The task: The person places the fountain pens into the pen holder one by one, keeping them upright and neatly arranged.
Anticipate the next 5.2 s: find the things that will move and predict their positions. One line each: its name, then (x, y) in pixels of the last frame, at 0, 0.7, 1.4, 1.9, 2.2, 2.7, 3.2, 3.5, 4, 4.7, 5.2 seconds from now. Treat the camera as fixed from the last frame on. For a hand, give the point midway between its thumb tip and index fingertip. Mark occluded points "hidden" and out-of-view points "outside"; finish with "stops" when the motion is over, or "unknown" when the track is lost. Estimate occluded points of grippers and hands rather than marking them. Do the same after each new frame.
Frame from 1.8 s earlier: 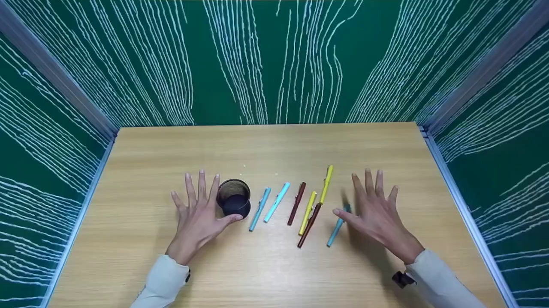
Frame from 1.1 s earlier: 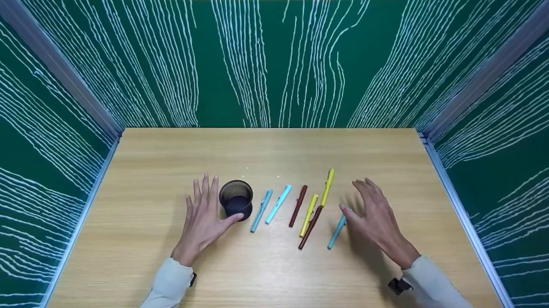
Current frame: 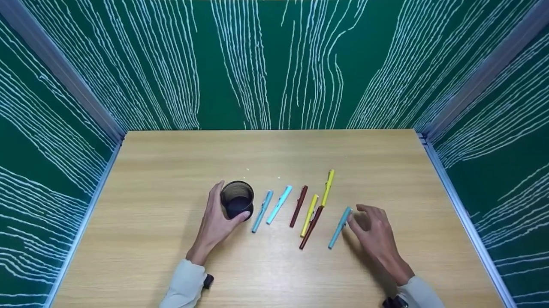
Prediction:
light blue fountain pen: (340, 228) (341, 228) (347, 221) (350, 219) (352, 216) (348, 204) (343, 194) (332, 192) (317, 184) (302, 183) (288, 181)
right hand: (363, 210) (356, 216) (356, 217) (358, 216) (359, 213) (357, 204) (353, 194) (343, 189) (328, 180) (312, 179) (299, 178)

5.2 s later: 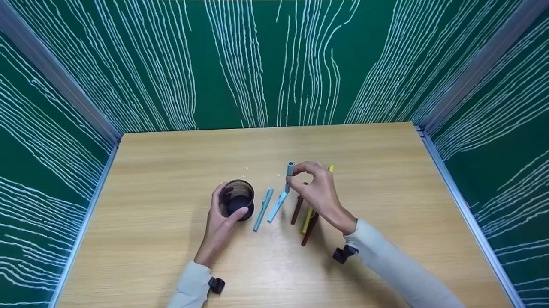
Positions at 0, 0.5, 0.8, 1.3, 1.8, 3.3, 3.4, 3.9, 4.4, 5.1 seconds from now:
light blue fountain pen: (288, 178) (275, 180) (266, 181) (256, 184) (249, 186) (243, 198) stops
right hand: (299, 175) (285, 177) (276, 178) (266, 181) (260, 183) (266, 192) (268, 191) (287, 186) (307, 185) (325, 182)

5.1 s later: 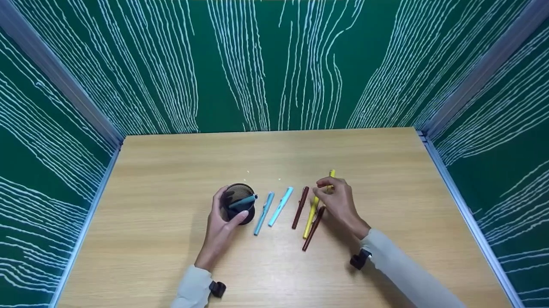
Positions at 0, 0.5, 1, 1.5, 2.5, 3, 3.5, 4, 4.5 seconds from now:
yellow fountain pen: (329, 187) (329, 187) (329, 187) (330, 183) (336, 178) (334, 176) (330, 180) (328, 184) (322, 185)
right hand: (326, 186) (334, 187) (339, 181) (339, 181) (344, 177) (342, 175) (337, 173) (334, 176) (330, 177)

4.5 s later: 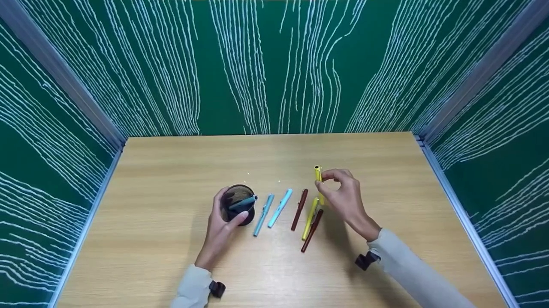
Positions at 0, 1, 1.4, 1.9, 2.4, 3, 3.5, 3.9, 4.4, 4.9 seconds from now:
yellow fountain pen: (320, 185) (300, 189) (289, 188) (279, 181) (269, 178) (258, 182) (253, 191) (251, 194) (239, 195) (239, 195)
right hand: (329, 179) (310, 184) (302, 183) (292, 176) (283, 174) (273, 178) (267, 188) (265, 191) (270, 192) (285, 195)

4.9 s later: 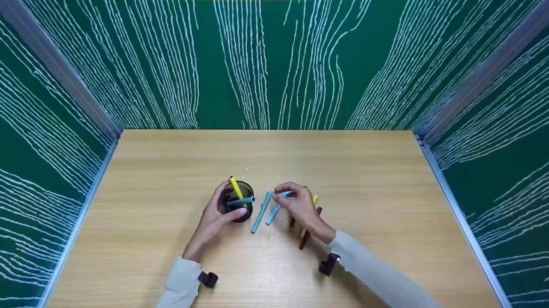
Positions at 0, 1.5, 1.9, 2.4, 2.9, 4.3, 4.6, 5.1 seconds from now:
dark red fountain pen: (308, 234) (308, 234) (308, 234) (314, 233) (322, 231) (336, 224) (339, 225) (340, 216)
right hand: (285, 192) (324, 207) (327, 211) (325, 212) (333, 213) (341, 219) (343, 221) (344, 212)

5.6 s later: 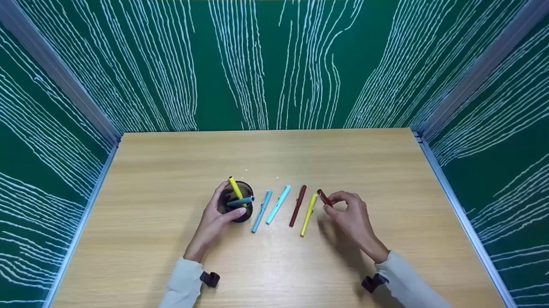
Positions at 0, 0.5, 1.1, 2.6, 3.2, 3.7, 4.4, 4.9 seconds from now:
dark red fountain pen: (329, 203) (319, 200) (303, 196) (267, 179) (259, 183) (256, 188) (234, 197) (234, 197)
right hand: (337, 203) (328, 197) (313, 193) (278, 175) (269, 181) (266, 185) (280, 183) (297, 184)

